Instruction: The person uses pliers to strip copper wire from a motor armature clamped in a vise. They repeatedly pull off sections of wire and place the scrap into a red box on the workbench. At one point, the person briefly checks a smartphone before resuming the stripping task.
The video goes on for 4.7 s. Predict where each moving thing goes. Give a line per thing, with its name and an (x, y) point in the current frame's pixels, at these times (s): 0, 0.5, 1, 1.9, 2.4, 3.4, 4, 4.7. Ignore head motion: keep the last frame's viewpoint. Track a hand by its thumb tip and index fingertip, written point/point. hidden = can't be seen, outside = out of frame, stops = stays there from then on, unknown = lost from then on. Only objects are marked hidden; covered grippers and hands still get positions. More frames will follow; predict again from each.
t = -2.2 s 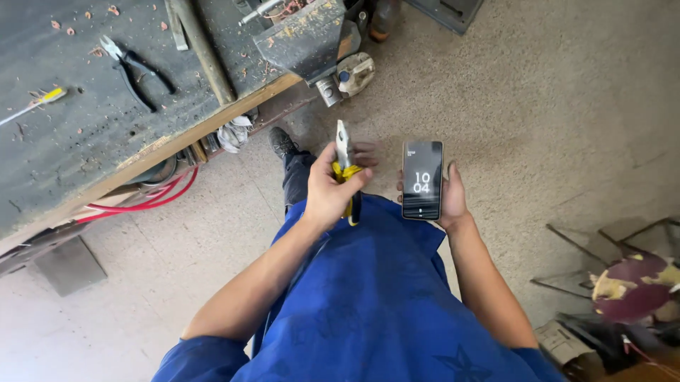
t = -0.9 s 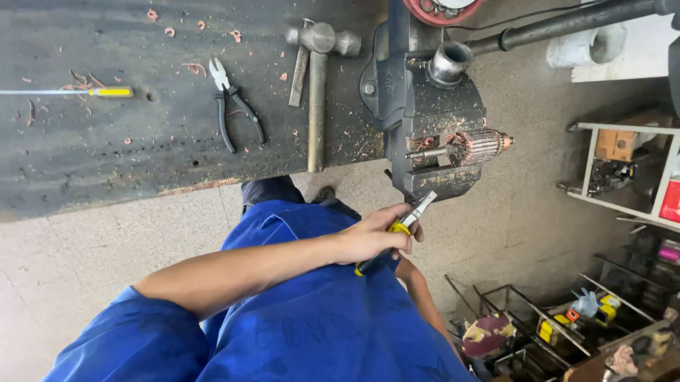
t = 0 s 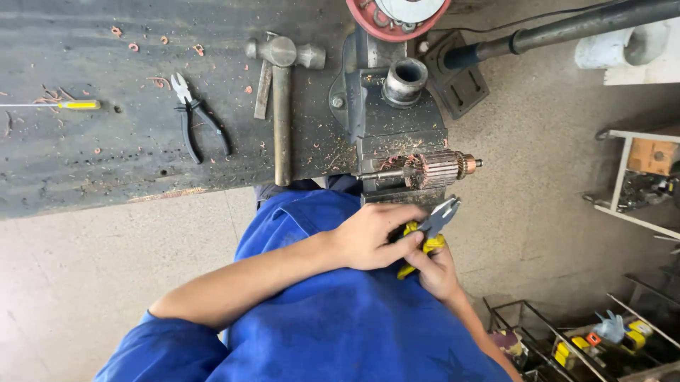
yellow-handled pliers: (427, 233) (441, 225) (436, 213) (436, 215) (446, 216) (451, 212) (449, 212) (450, 219)
left hand: (421, 237)/(427, 227) (430, 224)/(434, 221) (426, 208)/(438, 221) (438, 206)/(447, 217) (468, 214)/(474, 208) (466, 219)/(447, 206) (452, 217)/(455, 214) (456, 223)/(462, 219)
right hand: (413, 250)/(405, 239) (430, 243)/(427, 256) (419, 219)/(428, 239) (427, 225)/(421, 223) (469, 226)/(454, 243) (425, 248)/(429, 219) (416, 256)/(458, 225) (442, 260)/(440, 239)

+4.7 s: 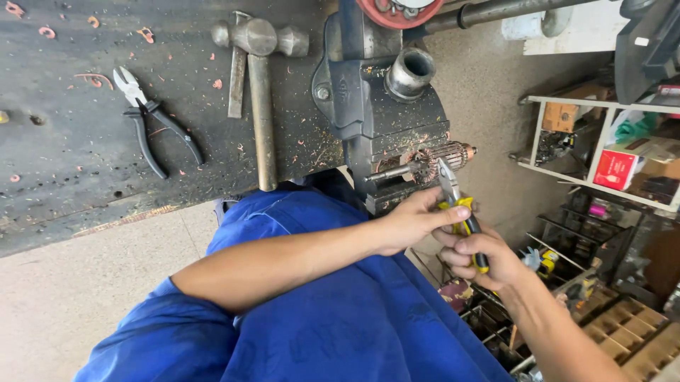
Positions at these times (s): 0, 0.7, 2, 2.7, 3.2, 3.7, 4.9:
yellow-handled pliers: (457, 208) (463, 207) (506, 195) (562, 198) (517, 111) outside outside
copper wire piece: hidden hidden hidden (558, 155) (533, 26) hidden hidden
left hand: (471, 212)/(468, 205) (497, 199)/(476, 209) (528, 202)/(481, 201) (576, 205)/(533, 196) (544, 130)/(502, 112) outside outside
right hand: (455, 248)/(447, 227) (458, 225)/(446, 230) (520, 218)/(513, 239) (615, 229)/(603, 240) (486, 153)/(488, 175) outside outside

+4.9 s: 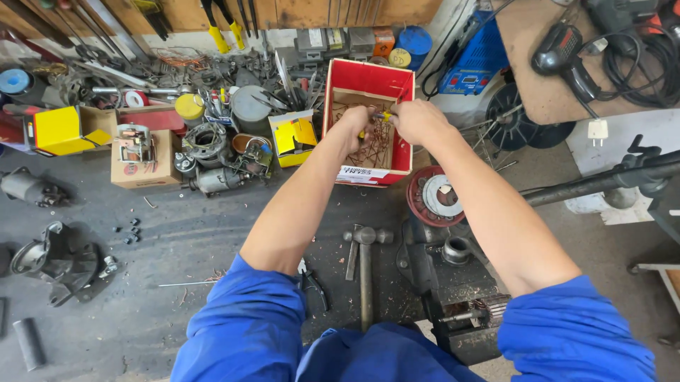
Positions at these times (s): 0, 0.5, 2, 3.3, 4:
yellow-handled pliers: (384, 116) (375, 142) (465, 239) outside (478, 372)
copper wire piece: hidden hidden (455, 204) outside (491, 363)
left hand: (372, 106)/(373, 119) (371, 115)/(376, 125) (483, 231)/(494, 217) outside (503, 357)/(486, 356)
right hand: (392, 117)/(393, 119) (380, 160)/(381, 138) (427, 245)/(432, 259) outside outside

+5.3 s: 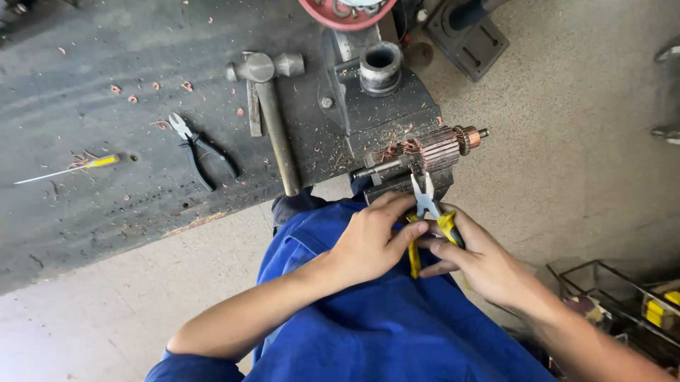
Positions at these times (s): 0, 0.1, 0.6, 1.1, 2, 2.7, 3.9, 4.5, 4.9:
yellow-handled pliers: (429, 219) (426, 216) (418, 194) (407, 185) (420, 188) (434, 171) (420, 173) (432, 183) (447, 160)
left hand: (424, 224)/(421, 203) (422, 222)/(420, 208) (416, 190)/(423, 193) (405, 186)/(418, 190) (429, 183)/(392, 196) (449, 182)/(419, 185) (421, 190)/(429, 174) (421, 184)/(430, 191) (457, 157)/(477, 155)
right hand: (431, 245)/(426, 206) (429, 244)/(422, 206) (416, 209)/(425, 205) (404, 215)/(407, 205) (421, 211)/(420, 207) (454, 187)/(444, 178) (420, 192)/(446, 166) (437, 199)/(430, 204) (484, 186)/(483, 149)

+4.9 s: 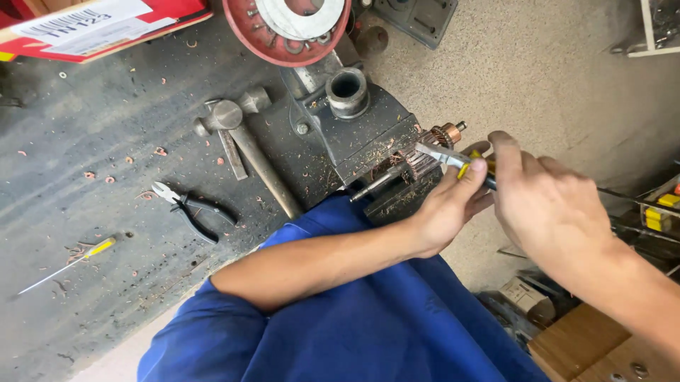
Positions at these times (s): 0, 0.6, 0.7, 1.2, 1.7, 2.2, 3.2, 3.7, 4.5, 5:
yellow-handled pliers: (467, 164) (458, 168) (465, 176) (466, 167) (475, 164) (470, 172) (467, 162) (485, 142) (472, 157) (471, 155)
copper wire piece: hidden hidden hidden hidden (426, 129) (429, 133) (426, 122) (432, 111) (426, 113) (437, 106)
left hand: (479, 163)/(496, 150) (462, 175)/(490, 171) (462, 175)/(494, 174) (481, 214)/(466, 169) (490, 210)/(503, 188) (488, 219)/(501, 209) (517, 158)/(477, 177) (530, 131)/(528, 131) (452, 170)/(475, 158) (479, 159)/(494, 129)
right hand: (515, 185)/(503, 146) (486, 186)/(485, 148) (480, 201)/(485, 172) (471, 198)/(459, 194) (496, 181)/(497, 131) (476, 207)/(485, 195) (480, 185)/(474, 191) (500, 176)/(472, 152) (489, 203)/(508, 130) (474, 189)/(487, 157)

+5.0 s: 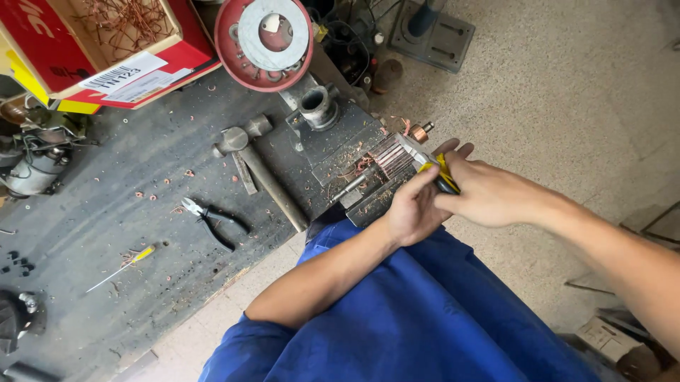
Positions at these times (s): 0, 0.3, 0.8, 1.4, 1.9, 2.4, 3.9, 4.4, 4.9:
yellow-handled pliers: (431, 166) (435, 159) (545, 100) (306, 230) (215, 286) (310, 264) (409, 203) (407, 203) (401, 198)
copper wire piece: (399, 126) (394, 125) (487, 20) (275, 165) hidden hidden hidden hidden hidden
left hand: (438, 168)/(457, 142) (449, 148)/(442, 155) (594, 97)/(557, 44) (255, 189)/(280, 173) (103, 122)/(125, 120) (304, 264)/(315, 244) (394, 194)/(420, 185) (377, 184)/(409, 196) (384, 193)/(416, 170)
right hand: (428, 193)/(449, 166) (451, 180)/(443, 181) (578, 135)/(524, 143) (323, 265)/(295, 261) (219, 323)/(201, 288) (315, 295)/(306, 265) (434, 245)/(437, 253) (428, 237)/(431, 244) (414, 230)/(421, 229)

